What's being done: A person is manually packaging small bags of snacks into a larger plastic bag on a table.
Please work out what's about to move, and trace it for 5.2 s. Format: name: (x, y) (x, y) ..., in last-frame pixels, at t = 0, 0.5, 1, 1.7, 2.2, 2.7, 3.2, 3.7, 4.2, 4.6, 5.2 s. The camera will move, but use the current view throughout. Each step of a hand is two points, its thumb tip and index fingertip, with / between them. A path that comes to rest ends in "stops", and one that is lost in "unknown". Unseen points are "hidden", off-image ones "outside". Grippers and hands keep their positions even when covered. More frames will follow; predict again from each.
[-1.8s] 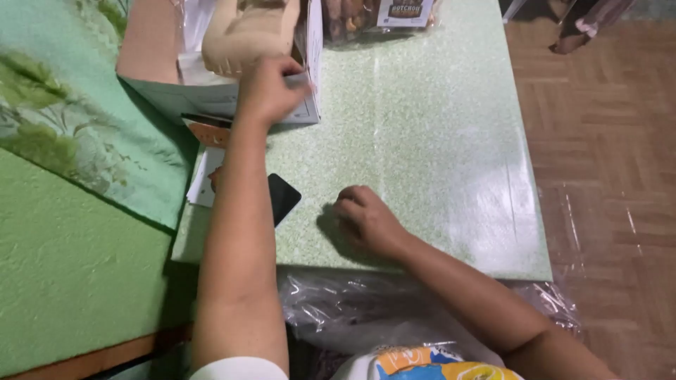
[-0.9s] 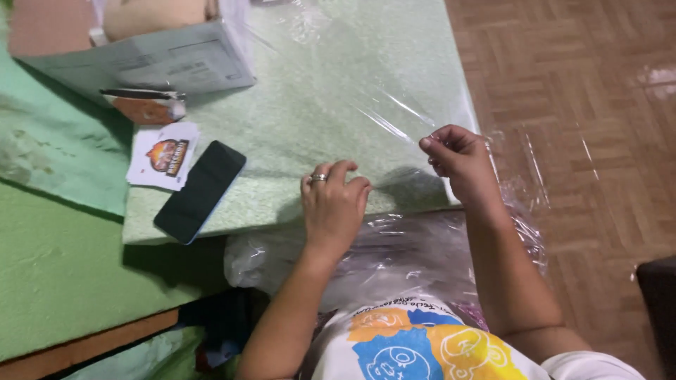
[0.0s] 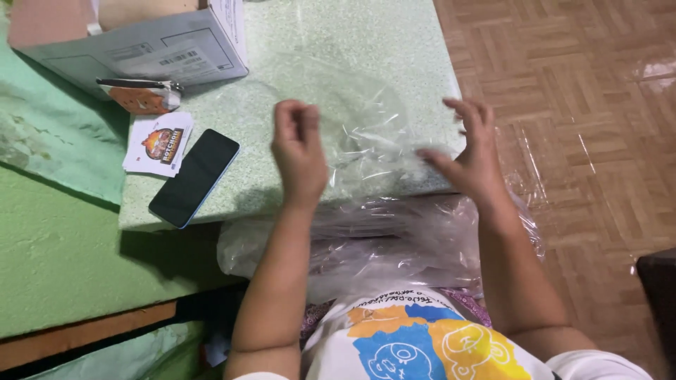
clear plastic packaging bag: (354, 132) (378, 138) (365, 140) (327, 106) (349, 131) stops
large translucent sack of snack packets: (354, 248) (354, 248) (354, 248) (354, 248) (361, 251) (343, 280) (321, 304) (325, 283) (322, 284) (301, 292) (310, 267)
left hand: (312, 108)/(307, 109) (480, 209)/(489, 200) (419, 269)/(437, 256) (252, 75)/(264, 89) (318, 203)/(298, 190) (391, 336)/(385, 336) (379, 309)/(386, 294) (315, 278)/(324, 277) (304, 274)/(334, 269) (285, 283)/(312, 291) (392, 197)/(388, 160)
right hand: (417, 155)/(447, 101) (309, 144)/(305, 95) (291, 104)/(314, 55) (321, 128)/(305, 106) (414, 232)/(410, 213) (413, 272)/(439, 223) (416, 295)/(412, 247) (477, 297)/(471, 250) (442, 246)/(436, 239) (404, 250)/(391, 247) (395, 270)/(432, 174)

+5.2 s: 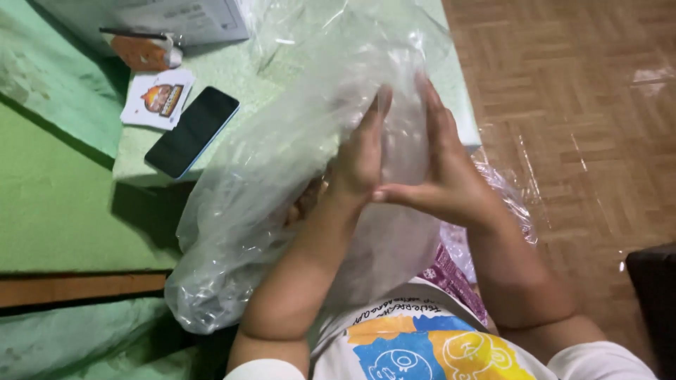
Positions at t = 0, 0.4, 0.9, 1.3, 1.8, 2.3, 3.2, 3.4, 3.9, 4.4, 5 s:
large translucent sack of snack packets: (306, 190) (356, 195) (396, 217) (381, 225) (367, 258) (363, 250) (360, 246) (357, 238) (353, 232) (353, 224) (353, 224)
bunch of small pork rind packets: hidden hidden hidden hidden hidden hidden hidden (363, 247) (377, 240) (374, 232) (356, 223)
left hand: (390, 123)/(388, 90) (389, 217)/(384, 249) (442, 278)/(429, 296) (389, 219)/(359, 187) (286, 222)/(303, 230) (356, 167)/(361, 174) (340, 235)/(350, 210) (328, 198)/(327, 174) (362, 251)/(355, 233) (350, 236)/(359, 227) (335, 204)/(334, 198)
right hand: (391, 186)/(430, 85) (468, 160)/(495, 102) (486, 208)/(479, 198) (482, 225)/(473, 216) (468, 234)/(456, 229) (411, 227)/(408, 183) (395, 250)/(396, 251) (397, 296)/(397, 299) (367, 214)/(366, 215) (388, 211)/(366, 197) (382, 236)/(367, 208)

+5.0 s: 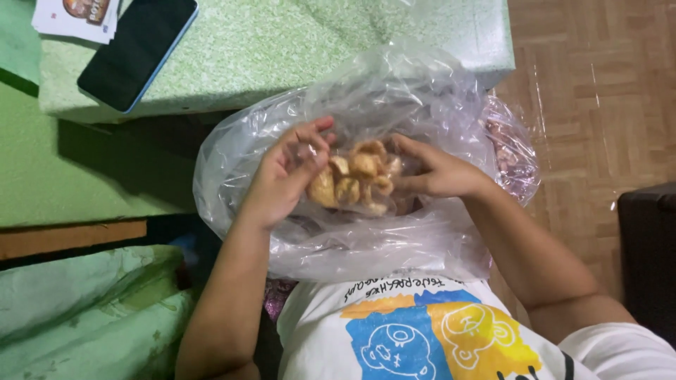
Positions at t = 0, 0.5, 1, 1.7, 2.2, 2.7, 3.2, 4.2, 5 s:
clear plastic packaging bag: (391, 11) (391, 11) (391, 11) (391, 11) (391, 11) (391, 11) (391, 11) outside outside
bunch of small pork rind packets: (354, 177) (366, 171) (400, 161) (420, 166) (391, 186) (397, 198) (562, 61) outside outside
left hand: (328, 156)/(326, 148) (339, 146)/(332, 147) (322, 191)/(306, 152) (313, 169)/(303, 166) (325, 143)/(315, 137) (381, 234)/(336, 117) (412, 0)/(443, 2) (335, 37)/outside (412, 78)/(465, 36)
right hand: (383, 192)/(367, 157) (445, 166)/(376, 123) (401, 182)/(399, 136) (473, 185)/(462, 183) (440, 202)/(391, 149) (429, 239)/(385, 163) (566, 114)/(585, 36) (385, 31)/outside outside

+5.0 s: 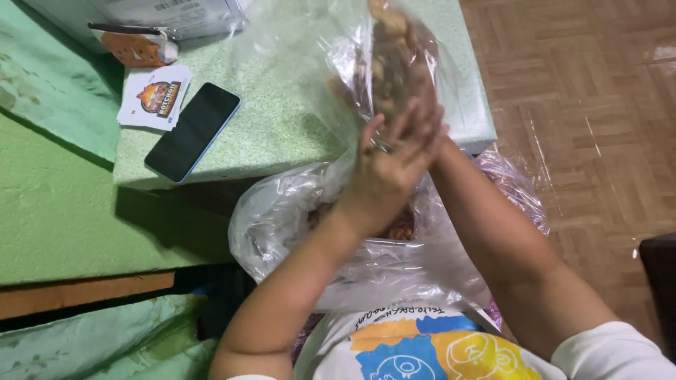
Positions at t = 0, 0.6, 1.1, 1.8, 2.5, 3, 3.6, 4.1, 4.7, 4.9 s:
clear plastic packaging bag: (359, 74) (391, 101) (393, 99) (397, 98) (411, 102) (389, 101) (409, 92) (391, 83) (396, 88) (396, 88)
bunch of small pork rind packets: (380, 63) (360, 36) (354, 36) (353, 37) (376, 27) (360, 24) (350, 25) (334, 36) (340, 57) (340, 57)
left hand: (408, 152)/(445, 124) (341, 144)/(334, 126) (353, 102)/(312, 83) (358, 93)/(340, 73) (323, 127)/(315, 104) (303, 141)/(272, 95) (351, 54)/(326, 38) (327, 57)/(298, 30) (368, 266)/(370, 259) (357, 276)/(362, 240)
right hand: (383, 77)/(399, 42) (355, 58)/(368, 25) (367, 40)/(377, 19) (348, 61)/(364, 32) (344, 40)/outside (370, 34)/(402, 25) (366, 27)/(382, 6) (412, 161)/(419, 164) (390, 270)/(377, 279) (381, 227)/(372, 216)

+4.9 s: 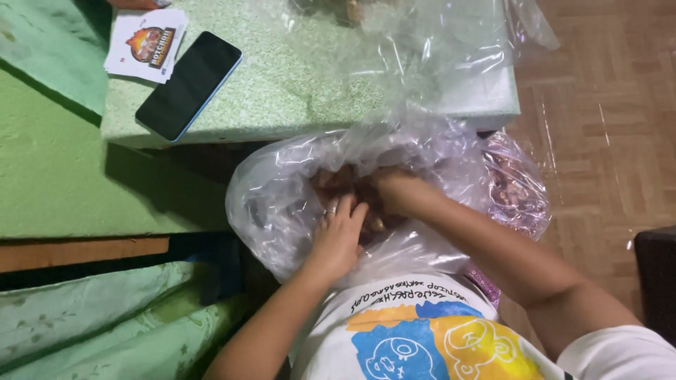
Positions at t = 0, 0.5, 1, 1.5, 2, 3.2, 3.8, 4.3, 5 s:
bunch of small pork rind packets: hidden (359, 213) (360, 210) (385, 215) (395, 214) (387, 224) (386, 238) (436, 222) (396, 253)
left hand: (357, 250)/(363, 215) (353, 247)/(351, 227) (310, 204)/(301, 208) (345, 188)/(347, 192) (334, 188)/(330, 178) (395, 272)/(354, 177) (381, 283)/(362, 203) (439, 294)/(413, 159) (402, 302)/(376, 234)
right hand: (383, 203)/(375, 191) (369, 215)/(364, 187) (385, 220)/(383, 183) (388, 249)/(395, 194) (404, 235)/(408, 196) (429, 267)/(397, 196) (410, 305)/(381, 214) (469, 270)/(445, 195) (437, 323)/(400, 231)

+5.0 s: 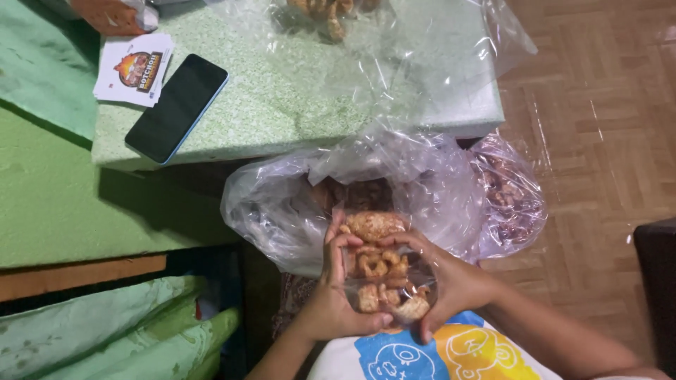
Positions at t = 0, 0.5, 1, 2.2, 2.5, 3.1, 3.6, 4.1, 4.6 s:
clear plastic packaging bag: (391, 58) (391, 58) (391, 58) (370, 36) (365, 44) (392, 77) (401, 69) stops
bunch of small pork rind packets: (333, 15) (333, 15) (333, 15) (333, 15) (333, 15) (333, 15) (333, 15) outside outside
bunch of small pork rind packets: (382, 266) (407, 250) (510, 169) (304, 27) (274, 35) (283, 43) (304, 58) stops
left hand: (390, 316)/(362, 248) (411, 324)/(393, 223) (417, 134)/(448, 117) (389, 111)/(441, 63) (397, 142)/(461, 90) (368, 135)/(347, 106) (326, 46)/(318, 1) (326, 50)/(320, 19) (325, 53)/(318, 20)
right hand: (425, 336)/(386, 243) (443, 318)/(414, 235) (553, 209)/(506, 122) (337, 62)/(319, 45) (267, 72)/outside (289, 89)/(308, 11) (340, 69)/(343, 21) outside/(325, 1) (344, 9)/(345, 6)

